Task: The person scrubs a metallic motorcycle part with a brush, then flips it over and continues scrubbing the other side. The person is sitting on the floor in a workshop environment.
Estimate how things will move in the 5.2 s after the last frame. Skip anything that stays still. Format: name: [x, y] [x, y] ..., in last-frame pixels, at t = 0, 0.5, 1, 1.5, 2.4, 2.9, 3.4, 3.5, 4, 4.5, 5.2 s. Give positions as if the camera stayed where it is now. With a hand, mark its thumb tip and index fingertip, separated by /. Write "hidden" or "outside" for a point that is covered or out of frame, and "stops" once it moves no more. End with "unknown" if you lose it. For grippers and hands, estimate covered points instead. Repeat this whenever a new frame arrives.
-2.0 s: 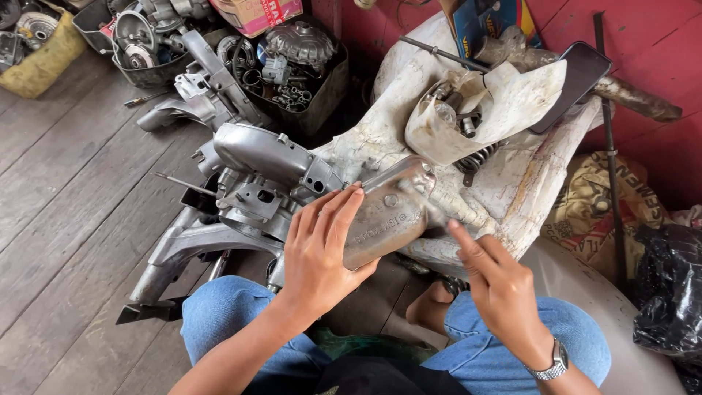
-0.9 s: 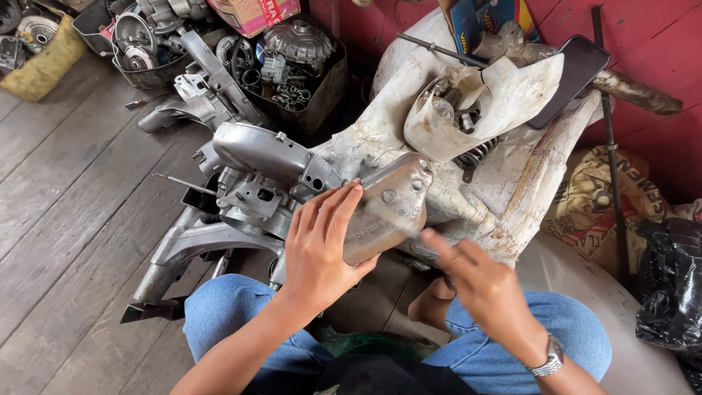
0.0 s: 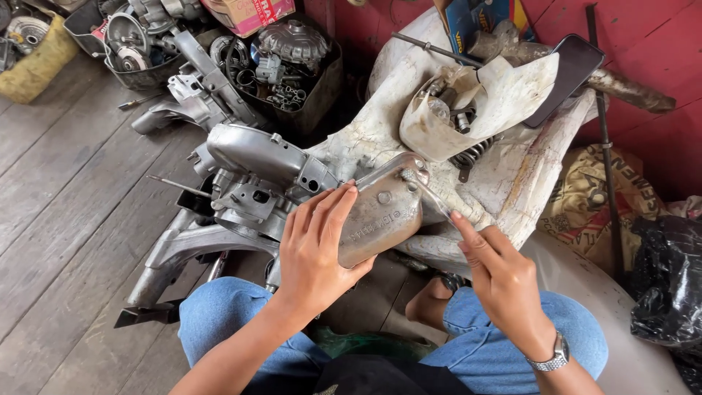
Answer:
small blue-handled brush: [450, 212] [422, 228] [391, 251] [430, 223] [440, 203] [428, 225] [455, 208] [415, 232] [425, 222] [449, 207] [456, 207]
left hand: [365, 249]/[354, 189] [364, 248]/[356, 190] [360, 251]/[355, 188] [366, 248]/[353, 188] [366, 239]/[336, 183] [371, 246]/[345, 185] [363, 241]/[351, 184] [361, 242]/[353, 184] [363, 239]/[353, 181] [363, 240]/[354, 184] [364, 243]/[358, 187]
right hand: [464, 245]/[455, 213] [454, 264]/[432, 228] [426, 285]/[399, 249] [453, 257]/[438, 225] [456, 234]/[442, 203] [451, 259]/[431, 231] [465, 240]/[457, 208] [440, 261]/[420, 233] [448, 251]/[432, 221] [462, 238]/[452, 207] [469, 238]/[462, 206]

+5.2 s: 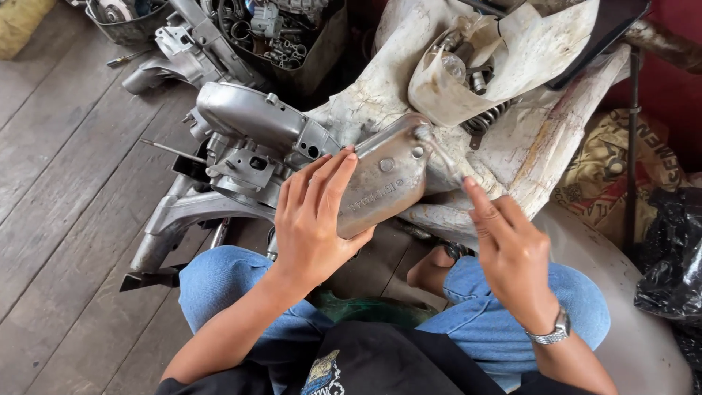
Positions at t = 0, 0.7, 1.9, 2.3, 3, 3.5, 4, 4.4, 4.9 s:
small blue-handled brush: [463, 179] [460, 179] [452, 180] [444, 185] [455, 182] [409, 202] [415, 200] [436, 188] [437, 186]
right hand: [476, 212]/[470, 178] [474, 212]/[466, 178] [465, 211]/[460, 180] [457, 219]/[450, 185] [466, 215]/[459, 181] [431, 235]/[415, 201] [440, 232]/[422, 201] [451, 220]/[441, 188] [449, 219]/[443, 186]

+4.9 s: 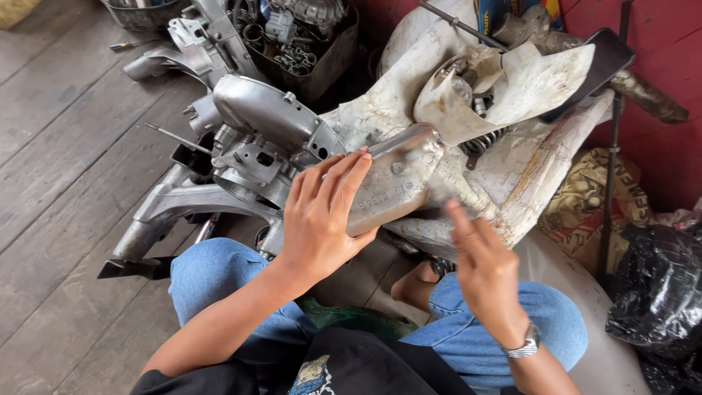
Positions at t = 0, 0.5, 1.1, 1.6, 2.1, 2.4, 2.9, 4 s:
small blue-handled brush: [446, 199] [404, 220] [441, 203] [396, 229] [430, 209] [404, 224] [460, 201] [423, 214]
right hand: [454, 232]/[453, 199] [427, 258]/[414, 220] [451, 236]/[447, 202] [426, 265]/[403, 230] [445, 243]/[437, 209] [426, 257]/[411, 226] [463, 236]/[463, 202] [444, 250]/[430, 214]

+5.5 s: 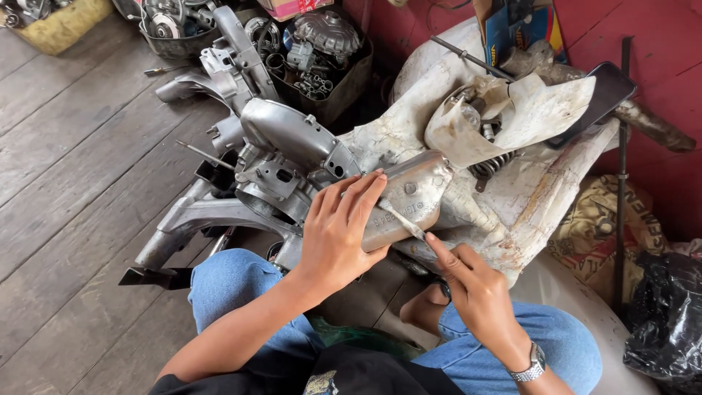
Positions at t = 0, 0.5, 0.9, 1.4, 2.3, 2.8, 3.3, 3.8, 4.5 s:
silver metal engine cover: [400, 202] [400, 204] [402, 203] [407, 213] [419, 271] [416, 266] [415, 258] [415, 275] [404, 295]
small blue-handled brush: [421, 234] [446, 225] [459, 221] [496, 207] [489, 241] [490, 235] [491, 227] [490, 238] [480, 255]
left hand: [380, 240]/[383, 177] [382, 242]/[385, 178] [383, 240]/[386, 178] [389, 250]/[390, 190] outside [24, 343]/[24, 369] unknown
right hand: [445, 268]/[429, 235] [462, 257]/[453, 225] [471, 255]/[464, 223] [493, 244]/[492, 229] [441, 271]/[467, 270] [442, 271]/[462, 266] [442, 271]/[462, 266] [446, 276]/[465, 272] [516, 299]/[465, 286]

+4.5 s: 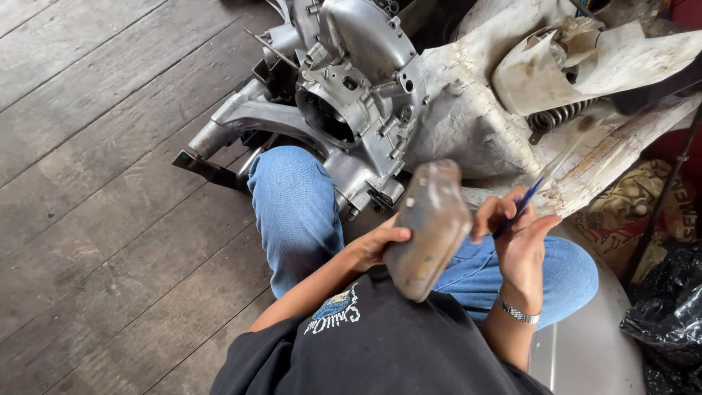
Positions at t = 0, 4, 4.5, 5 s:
silver metal engine cover: [428, 230] [405, 219] [417, 235] [417, 240]
small blue-handled brush: [537, 183] [410, 287] hidden hidden
left hand: [414, 232]/[422, 203] [385, 202]/[410, 219] [401, 228]/[420, 235] [402, 240]/[415, 228]

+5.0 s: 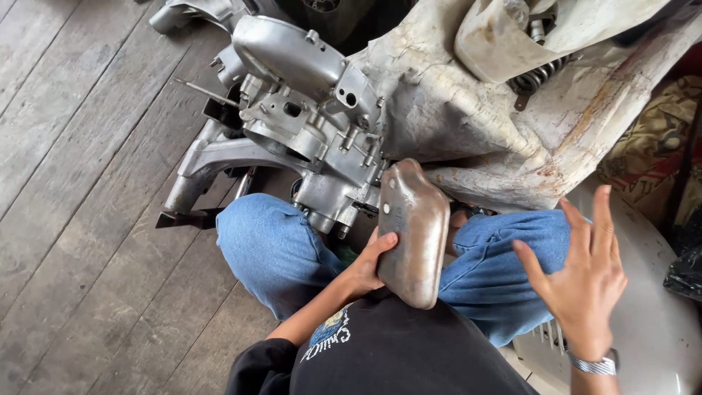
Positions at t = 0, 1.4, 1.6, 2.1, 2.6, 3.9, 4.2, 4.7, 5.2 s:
silver metal engine cover: [412, 234] [384, 211] [381, 199] [421, 183] [398, 177] [401, 185] [421, 185] [481, 132] [445, 164]
small blue-handled brush: hidden [457, 214] [435, 213] [478, 198] [449, 191] [450, 197] [480, 194] [568, 160] [494, 166]
left hand: [395, 239]/[409, 220] [366, 207]/[388, 208] [376, 212]/[373, 183] [268, 252]/[282, 302] [246, 240]/[264, 281] [285, 216]/[292, 220] [297, 203]/[306, 213] [488, 202]/[456, 100] [457, 192]/[449, 112]
right hand: [515, 241]/[566, 202] [491, 188]/[473, 202] [452, 211]/[425, 206] [458, 185]/[453, 193] [429, 184]/[422, 185] [435, 186]/[428, 197] [459, 185]/[452, 189] [533, 150]/[524, 145] [507, 169]/[464, 152]

